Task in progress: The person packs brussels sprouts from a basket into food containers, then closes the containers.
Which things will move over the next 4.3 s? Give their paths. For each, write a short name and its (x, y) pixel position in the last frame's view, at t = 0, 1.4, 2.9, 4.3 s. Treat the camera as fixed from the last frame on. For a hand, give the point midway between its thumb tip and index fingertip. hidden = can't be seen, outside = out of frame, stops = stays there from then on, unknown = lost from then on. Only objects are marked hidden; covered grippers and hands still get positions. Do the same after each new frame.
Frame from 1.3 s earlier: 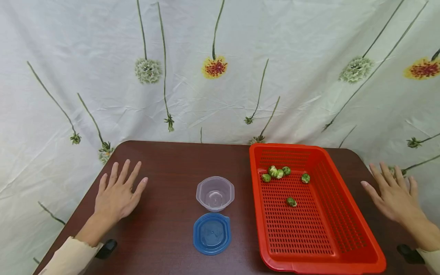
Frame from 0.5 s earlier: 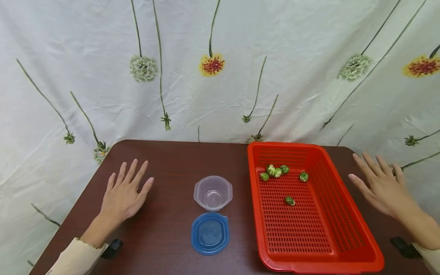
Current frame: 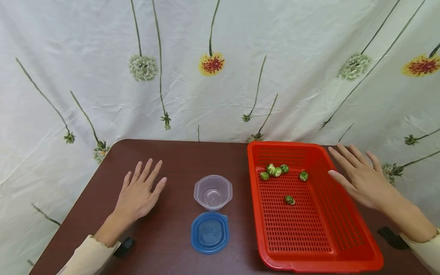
left hand: (155, 170) (193, 181) (196, 188) unknown
right hand: (321, 159) (277, 168) (260, 170) (260, 170)

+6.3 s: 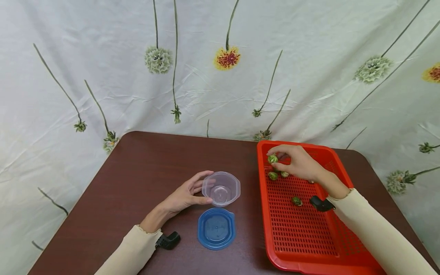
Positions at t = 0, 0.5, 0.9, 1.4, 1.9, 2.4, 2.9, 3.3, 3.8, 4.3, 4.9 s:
pale green brussels sprout: (273, 160) (262, 163) (251, 166) (242, 174) (234, 173) (229, 177) (218, 182) (216, 187) (218, 190) (216, 195) (218, 200)
right hand: (261, 161) (250, 164) (240, 168) (231, 176) (223, 177) (219, 182) (207, 186) (206, 190) (208, 192) (208, 197) (209, 198)

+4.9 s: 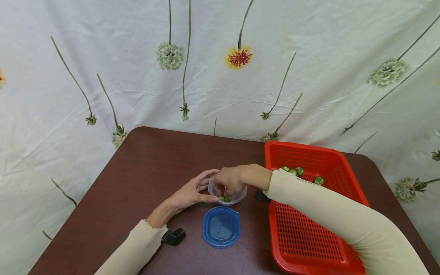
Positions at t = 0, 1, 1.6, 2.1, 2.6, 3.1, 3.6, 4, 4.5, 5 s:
right hand: (215, 196) (220, 173) (245, 159) (265, 155) (272, 160) (271, 164) (275, 167) (274, 171) (271, 174) (270, 176)

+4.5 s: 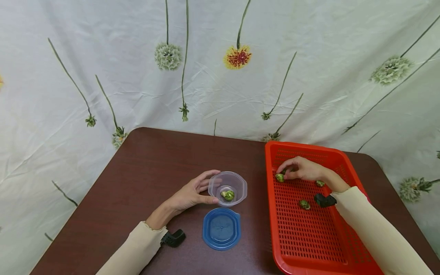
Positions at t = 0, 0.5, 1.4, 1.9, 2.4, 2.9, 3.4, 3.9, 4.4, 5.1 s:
green brussels sprout: (280, 177) (280, 177) (281, 177) (281, 177) (281, 177) (282, 175) (283, 171) (284, 167) (284, 165) (283, 161)
right hand: (272, 175) (271, 177) (270, 179) (270, 179) (271, 178) (271, 177) (273, 172) (274, 168) (274, 166) (273, 163)

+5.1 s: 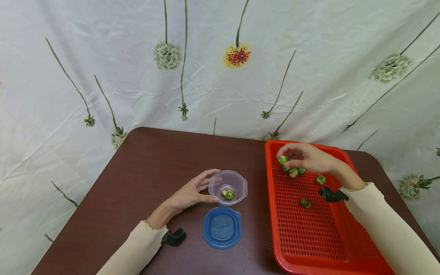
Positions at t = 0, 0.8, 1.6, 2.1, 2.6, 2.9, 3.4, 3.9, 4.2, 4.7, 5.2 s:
green brussels sprout: (283, 160) (274, 161) (264, 165) (257, 169) (249, 175) (245, 179) (235, 175) (225, 180) (226, 187) (229, 194) (230, 196)
right hand: (273, 162) (264, 163) (254, 167) (246, 171) (239, 178) (235, 181) (224, 179) (216, 184) (217, 189) (220, 196) (222, 197)

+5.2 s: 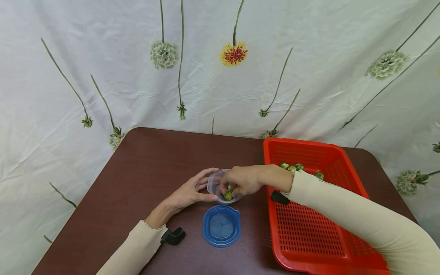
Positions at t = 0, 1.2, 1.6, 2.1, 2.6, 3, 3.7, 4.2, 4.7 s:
right hand: (220, 196) (229, 184) (231, 179) (246, 169) (265, 162) (274, 161) (280, 162) (280, 165) (281, 167)

